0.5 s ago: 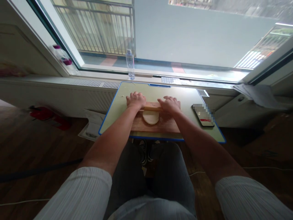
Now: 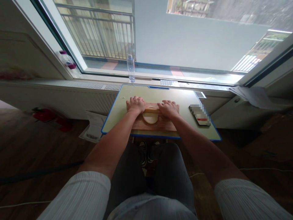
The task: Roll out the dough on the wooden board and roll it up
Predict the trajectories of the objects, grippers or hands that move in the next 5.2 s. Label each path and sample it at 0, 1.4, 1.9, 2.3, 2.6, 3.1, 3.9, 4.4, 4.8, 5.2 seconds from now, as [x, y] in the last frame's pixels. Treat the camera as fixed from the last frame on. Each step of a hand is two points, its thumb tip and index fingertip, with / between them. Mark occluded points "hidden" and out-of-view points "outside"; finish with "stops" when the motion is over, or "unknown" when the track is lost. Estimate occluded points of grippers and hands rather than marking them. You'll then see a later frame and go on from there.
wooden rolling pin: [152, 111] [153, 113] [152, 111] [152, 109] [152, 108] [152, 109] [152, 110] [153, 112] [153, 115] [153, 117]
left hand: [143, 100]/[143, 102] [144, 105]/[144, 105] [145, 102]/[144, 100] [146, 99]/[144, 98] [146, 98]/[144, 97] [145, 98]/[143, 97] [144, 100]/[143, 100] [144, 104]/[143, 105] [144, 108]/[143, 108] [144, 112]/[142, 107]
right hand: [159, 103]/[161, 103] [160, 108]/[160, 108] [158, 103]/[162, 100] [157, 101]/[162, 98] [157, 99]/[162, 98] [158, 99]/[163, 99] [159, 102]/[163, 101] [160, 107]/[163, 106] [160, 111]/[164, 108] [161, 115]/[166, 109]

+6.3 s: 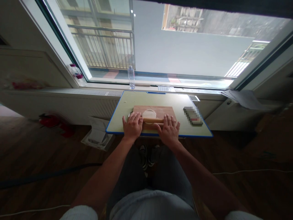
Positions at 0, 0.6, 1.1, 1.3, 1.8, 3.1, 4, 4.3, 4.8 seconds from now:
wooden rolling pin: [152, 120] [151, 115] [151, 116] [151, 115] [151, 114] [152, 117] [152, 122] [152, 123] [152, 118]
left hand: [141, 119]/[142, 114] [144, 111]/[142, 107] [147, 106]/[145, 105] [147, 104]/[145, 105] [147, 101]/[144, 102] [147, 107]/[145, 104] [145, 114]/[145, 110] [145, 116]/[144, 110] [146, 110]/[144, 107]
right hand: [157, 123]/[164, 116] [156, 111]/[160, 107] [154, 107]/[157, 105] [154, 105]/[157, 104] [155, 101]/[159, 102] [154, 108]/[160, 104] [158, 115]/[161, 109] [158, 116]/[160, 111] [156, 112]/[158, 108]

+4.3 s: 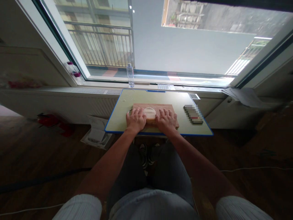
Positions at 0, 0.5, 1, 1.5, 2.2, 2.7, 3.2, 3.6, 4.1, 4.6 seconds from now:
wooden rolling pin: [152, 121] [152, 117] [151, 114] [151, 113] [151, 114] [151, 115] [151, 116] [152, 118] [152, 121] [151, 117]
left hand: [144, 114]/[143, 109] [146, 108]/[144, 105] [147, 103]/[145, 102] [146, 99]/[144, 100] [145, 102]/[144, 103] [145, 104]/[144, 105] [144, 107]/[144, 107] [143, 110]/[144, 109] [143, 115]/[144, 111] [143, 110]/[143, 108]
right hand: [158, 114]/[160, 109] [156, 111]/[158, 106] [157, 104]/[158, 101] [157, 100]/[159, 99] [156, 103]/[159, 102] [155, 105]/[158, 105] [156, 108]/[159, 105] [157, 112]/[159, 108] [156, 116]/[160, 111] [155, 113]/[156, 108]

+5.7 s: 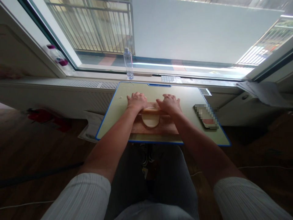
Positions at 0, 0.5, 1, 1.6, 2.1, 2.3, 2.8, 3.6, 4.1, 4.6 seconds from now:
wooden rolling pin: [152, 112] [152, 111] [153, 112] [153, 113] [153, 115] [153, 116] [153, 121] [153, 122] [153, 119] [153, 115]
left hand: [145, 97]/[144, 98] [144, 91]/[144, 92] [145, 94]/[144, 95] [145, 98]/[144, 99] [146, 103]/[144, 101] [146, 105]/[144, 101] [145, 113]/[143, 108] [144, 115]/[143, 109] [146, 109]/[145, 105] [147, 103]/[145, 100]
right hand: [158, 99]/[163, 97] [159, 96]/[163, 94] [159, 97]/[163, 95] [157, 102]/[163, 99] [158, 105]/[163, 100] [158, 108]/[165, 102] [159, 115]/[164, 109] [159, 117]/[165, 111] [158, 113]/[163, 107] [156, 107]/[162, 101]

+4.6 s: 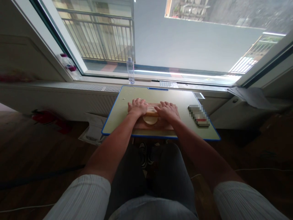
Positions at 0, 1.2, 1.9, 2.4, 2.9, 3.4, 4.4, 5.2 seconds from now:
wooden rolling pin: [152, 114] [152, 109] [152, 109] [152, 114] [153, 115] [152, 115] [152, 121] [153, 128]
left hand: [147, 104]/[145, 102] [145, 94]/[144, 94] [145, 96]/[144, 94] [145, 99]/[144, 98] [146, 98]/[145, 98] [146, 101]/[145, 102] [147, 110]/[145, 106] [145, 124]/[143, 116]
right hand: [155, 106]/[160, 102] [157, 98]/[162, 96] [157, 98]/[161, 96] [157, 101]/[161, 97] [158, 99]/[161, 98] [158, 103]/[161, 103] [158, 112]/[163, 107] [159, 126]/[165, 118]

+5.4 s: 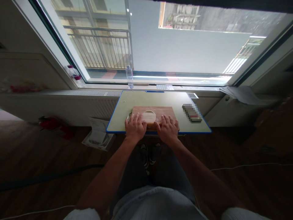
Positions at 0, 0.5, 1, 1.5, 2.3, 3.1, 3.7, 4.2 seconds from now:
wooden rolling pin: [151, 125] [151, 121] [151, 118] [151, 116] [151, 115] [151, 115] [150, 113] [151, 111]
left hand: [144, 120]/[143, 114] [144, 116]/[143, 111] [146, 111]/[143, 107] [147, 107]/[144, 105] [146, 104]/[145, 105] [146, 109]/[145, 107] [147, 105]/[145, 104] [148, 103]/[146, 102]
right hand: [157, 122]/[162, 115] [155, 117]/[161, 112] [155, 113]/[160, 108] [155, 109]/[159, 104] [156, 106]/[159, 105] [154, 111]/[158, 108] [154, 108]/[155, 107] [153, 105]/[155, 103]

